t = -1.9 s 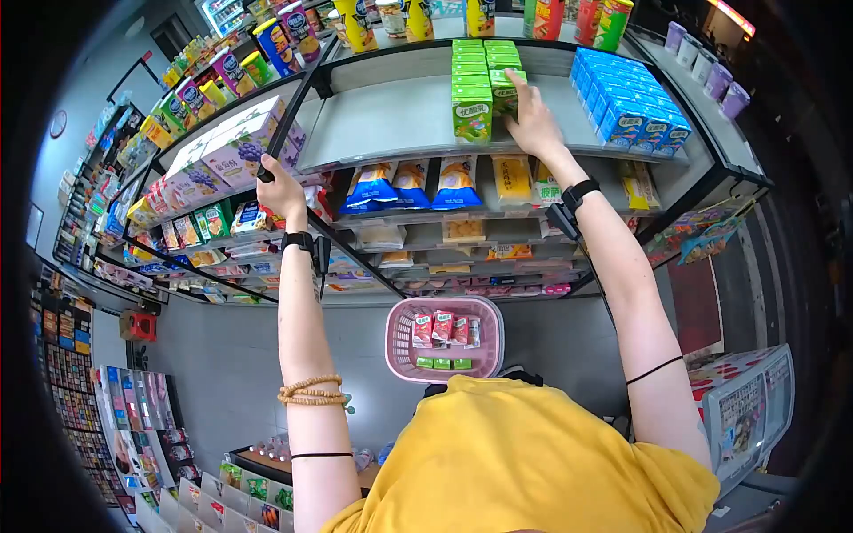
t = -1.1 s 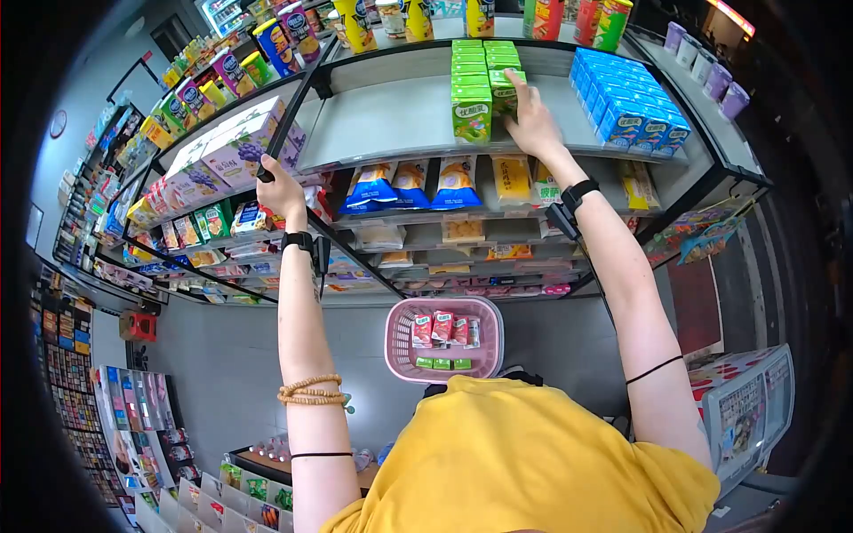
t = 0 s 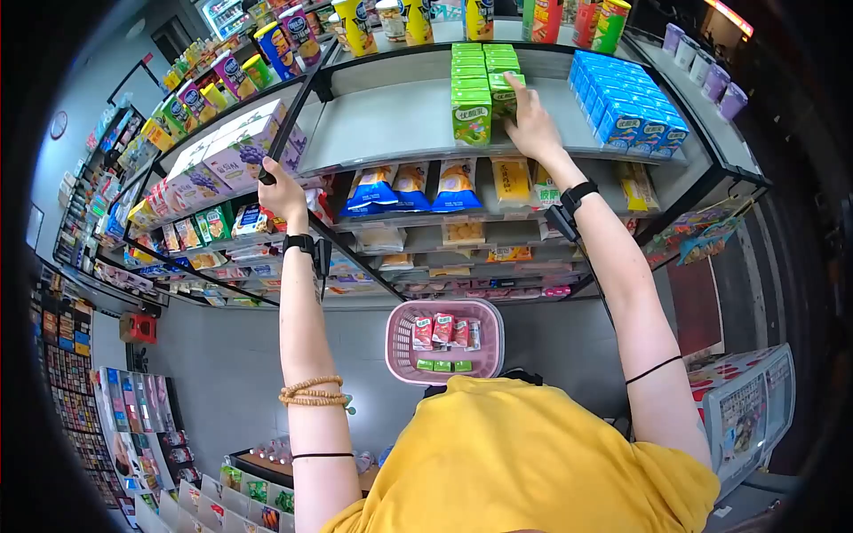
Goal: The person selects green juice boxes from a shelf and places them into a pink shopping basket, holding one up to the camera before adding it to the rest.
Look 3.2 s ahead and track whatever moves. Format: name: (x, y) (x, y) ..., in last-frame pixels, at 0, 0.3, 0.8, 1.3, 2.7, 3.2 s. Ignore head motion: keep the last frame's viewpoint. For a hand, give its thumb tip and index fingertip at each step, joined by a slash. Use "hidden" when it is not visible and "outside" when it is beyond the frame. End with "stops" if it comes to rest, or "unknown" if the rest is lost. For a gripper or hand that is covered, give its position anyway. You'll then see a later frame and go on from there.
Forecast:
green juice box: (504, 93) (504, 93) (504, 94) (515, 103) (452, 421) (465, 350)
right hand: (510, 121)/(510, 75) (508, 120)/(508, 75) (509, 117)/(508, 76) (515, 114)/(522, 83) (475, 434)/(462, 406) (470, 364)/(454, 322)

